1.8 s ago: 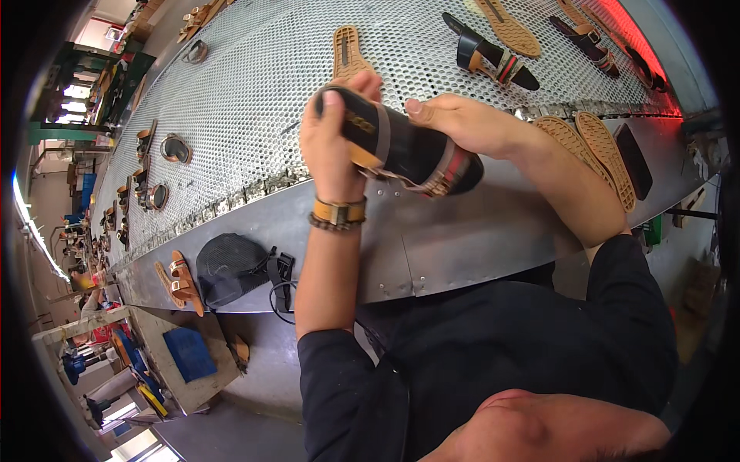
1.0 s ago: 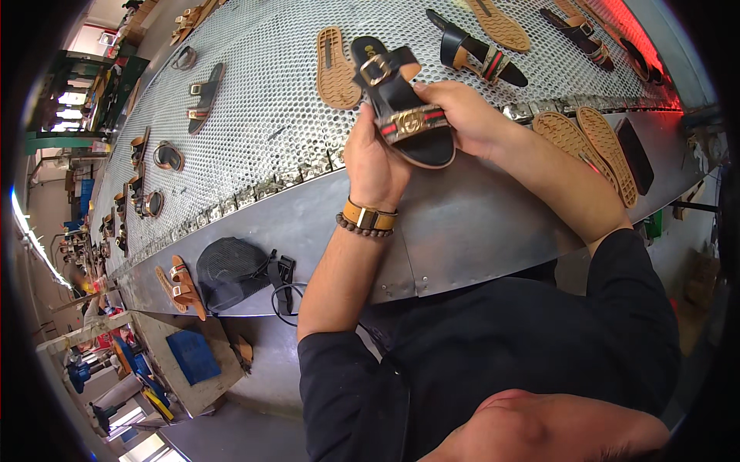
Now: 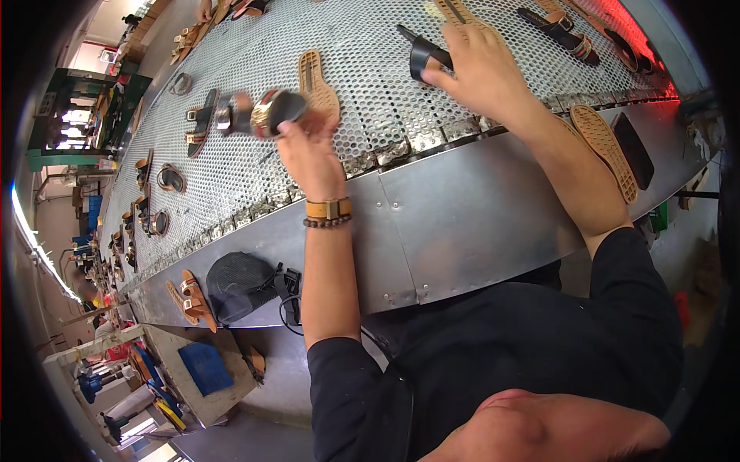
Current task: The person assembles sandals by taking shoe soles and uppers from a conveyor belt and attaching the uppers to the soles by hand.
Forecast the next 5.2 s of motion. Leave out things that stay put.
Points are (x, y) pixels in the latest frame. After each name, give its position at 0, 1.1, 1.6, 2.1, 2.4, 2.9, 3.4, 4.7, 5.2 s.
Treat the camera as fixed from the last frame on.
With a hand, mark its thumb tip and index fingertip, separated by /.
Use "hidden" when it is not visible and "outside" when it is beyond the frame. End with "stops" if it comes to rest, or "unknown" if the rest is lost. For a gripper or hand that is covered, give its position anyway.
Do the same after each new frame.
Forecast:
black buckled sandal with tan sole: (260, 113) (247, 160) stops
tan rubber sole: (317, 88) (383, 148) (417, 137) (412, 139) (429, 139) (473, 110) (514, 95) (606, 75) (643, 80)
black buckled sandal upper: (432, 55) (468, 101) (470, 64) (454, 134) (471, 135) (508, 114) (542, 100) (648, 113) (666, 96)
left hand: (287, 120)/(301, 113) (308, 106)/(345, 71) (422, 77)/(410, 53) (399, 76)/(439, 55) (435, 72)/(473, 58) (520, 61)/(519, 47) (569, 60)/(543, 25) (647, 97)/(622, 56) (671, 110)/(643, 57)
right hand: (434, 61)/(451, 34) (505, 105)/(510, 94) (529, 30)/(495, 29) (513, 92)/(489, 117) (518, 98)/(499, 120) (550, 82)/(544, 102) (595, 78)/(580, 82) (658, 94)/(643, 70) (669, 112)/(668, 92)

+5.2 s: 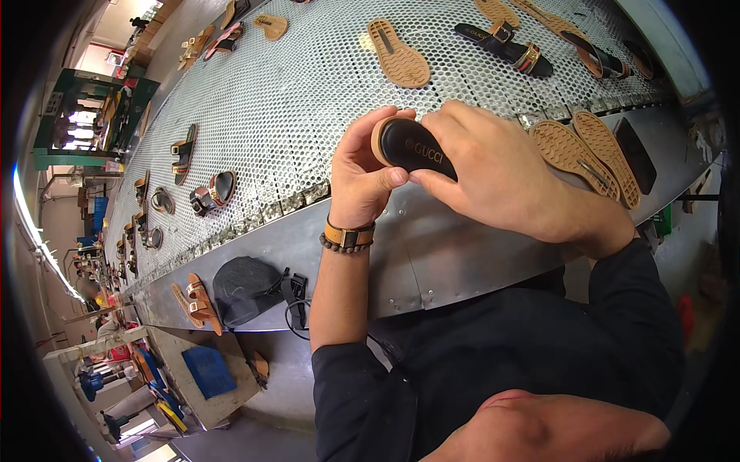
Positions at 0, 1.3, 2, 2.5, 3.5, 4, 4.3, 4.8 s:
tan rubber sole: (382, 141) (489, 159) (467, 113) (404, 89) (305, 122) stops
black buckled sandal upper: (422, 150) (509, 148) (474, 104) (402, 83) (305, 115) stops
tan rubber sole: (398, 54) (398, 54) (398, 54) (398, 54) (508, 41) (556, 69) (608, 103) (639, 110)
black buckled sandal upper: (504, 49) (504, 49) (504, 49) (541, 28) (607, 22) (593, 44) (594, 38) (613, 47)
left hand: (408, 176)/(388, 104) (466, 103)/(467, 95) (440, 99)/(466, 91) (397, 93)/(409, 77) (529, 88)/(509, 75) (522, 49)/(506, 28) (573, 52)/(582, 37) (631, 76)/(616, 49)
right hand: (427, 173)/(440, 137) (483, 85)/(477, 99) (485, 101)/(479, 115) (554, 42)/(555, 40) (620, 50)/(617, 31) (597, 77)/(589, 45) (609, 67)/(596, 40) (618, 58)/(617, 37)

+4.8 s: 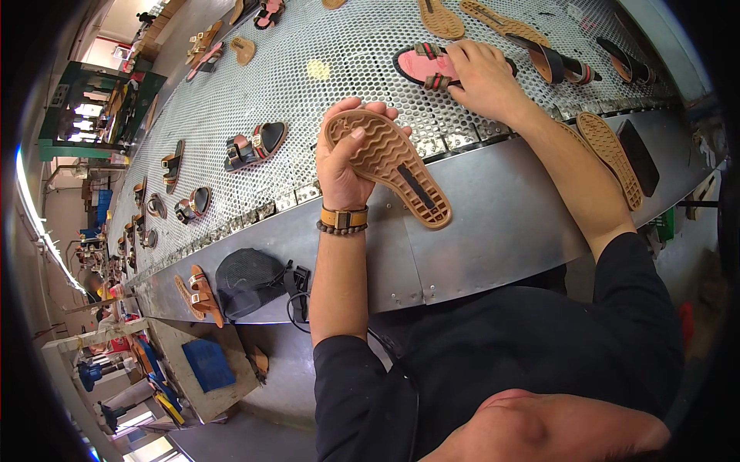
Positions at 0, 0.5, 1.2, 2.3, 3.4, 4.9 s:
tan rubber sole: (388, 164) (409, 161) (397, 150) (443, 142) (514, 106) (589, 99)
black buckled sandal upper: (445, 67) (445, 84) (433, 150) (517, 140) (595, 94) (680, 104)
left hand: (358, 132)/(358, 98) (383, 123)/(387, 91) (363, 118)/(381, 104) (439, 101)/(461, 81) (550, 75)/(552, 66) (646, 98)/(620, 58)
right hand: (456, 78)/(452, 51) (452, 100)/(456, 75) (443, 122)/(426, 139) (495, 122)/(491, 144) (575, 79)/(567, 95) (655, 88)/(637, 64)

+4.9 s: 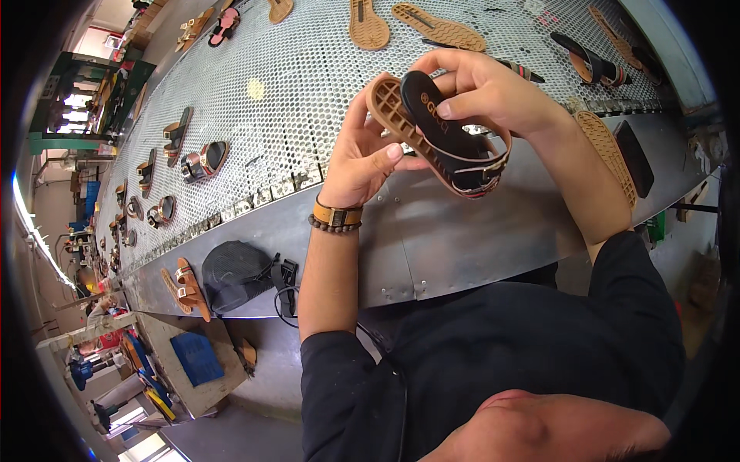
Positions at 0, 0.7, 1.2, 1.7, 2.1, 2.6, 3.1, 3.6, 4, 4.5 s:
tan rubber sole: (410, 129) (404, 113) (417, 95) (452, 172) (467, 176) (480, 235) (534, 245) (571, 213) (571, 186) outside
black buckled sandal upper: (456, 136) (448, 123) (441, 100) (476, 150) (479, 170) (491, 230) (546, 238) (581, 208) (579, 181) outside
left hand: (399, 140)/(389, 81) (434, 138)/(417, 79) (487, 98)/(458, 46) (486, 84)/(488, 62) (471, 116)/(452, 119) (512, 345)/(493, 302) unknown
right hand: (438, 111)/(408, 83) (451, 146)/(457, 99) (491, 111)/(506, 70) (515, 92)/(503, 130) (494, 130)/(480, 170) (536, 386)/(502, 360) unknown

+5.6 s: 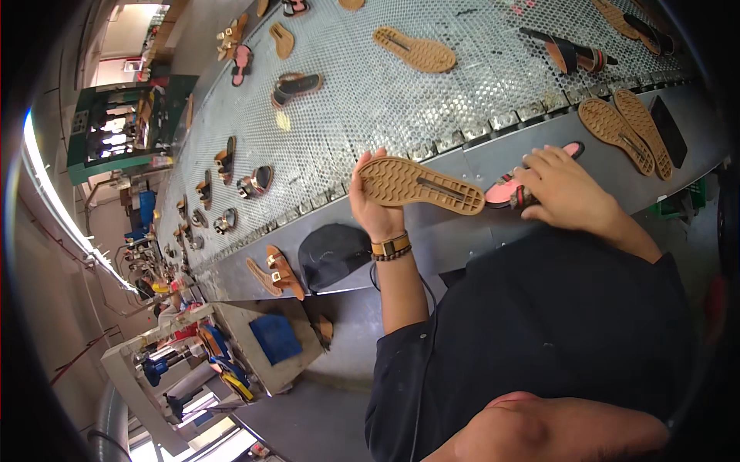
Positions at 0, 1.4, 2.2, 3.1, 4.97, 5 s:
tan rubber sole: (420, 186) (477, 204) (530, 175) (628, 127) hidden hidden
black buckled sandal upper: (526, 182) (503, 198) (551, 186) (623, 118) hidden hidden
left hand: (350, 177)/(362, 153) (455, 176)/(463, 163) (500, 166)/(523, 134) (593, 134)/(596, 124) unknown
right hand: (529, 211)/(523, 173) (506, 172)/(503, 193) (557, 167)/(561, 184) (644, 99)/(634, 94) unknown

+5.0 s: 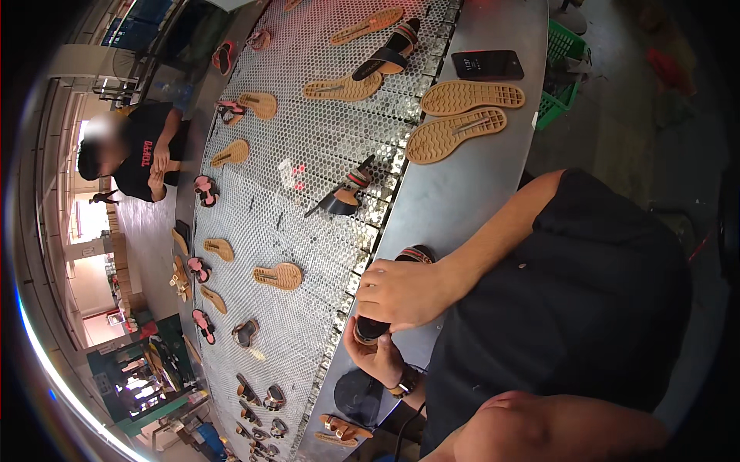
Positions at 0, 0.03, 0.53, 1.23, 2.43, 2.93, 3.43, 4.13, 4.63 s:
tan rubber sole: (365, 340) (366, 338) (360, 327) (364, 304) (277, 308) (332, 300) (294, 289) stops
black buckled sandal upper: (391, 295) (392, 293) (377, 315) (381, 291) (282, 300) (344, 291) (297, 281) stops
tan rubber sole: (277, 276) (277, 276) (277, 276) (277, 276) (277, 276) (277, 276) (174, 388) (159, 406) (272, 315)
black buckled sandal upper: (343, 191) (343, 191) (343, 191) (343, 191) (343, 191) (343, 191) (203, 338) (228, 302) (272, 234)
left hand: (383, 332)/(349, 319) (384, 329)/(349, 315) (352, 331)/(322, 316) (327, 334)/(314, 326) (257, 348)/(250, 347) (266, 340)/(264, 328) (184, 389)/(185, 374) (157, 426)/(154, 422) (232, 334)/(224, 312)
right hand: (390, 326)/(370, 309) (390, 322)/(371, 305) (352, 326)/(329, 314) (335, 338)/(322, 328) (253, 315)/(255, 304) (269, 312)/(276, 316) (233, 332)/(219, 313) (373, 406)/(224, 350) (280, 220)/(273, 225)

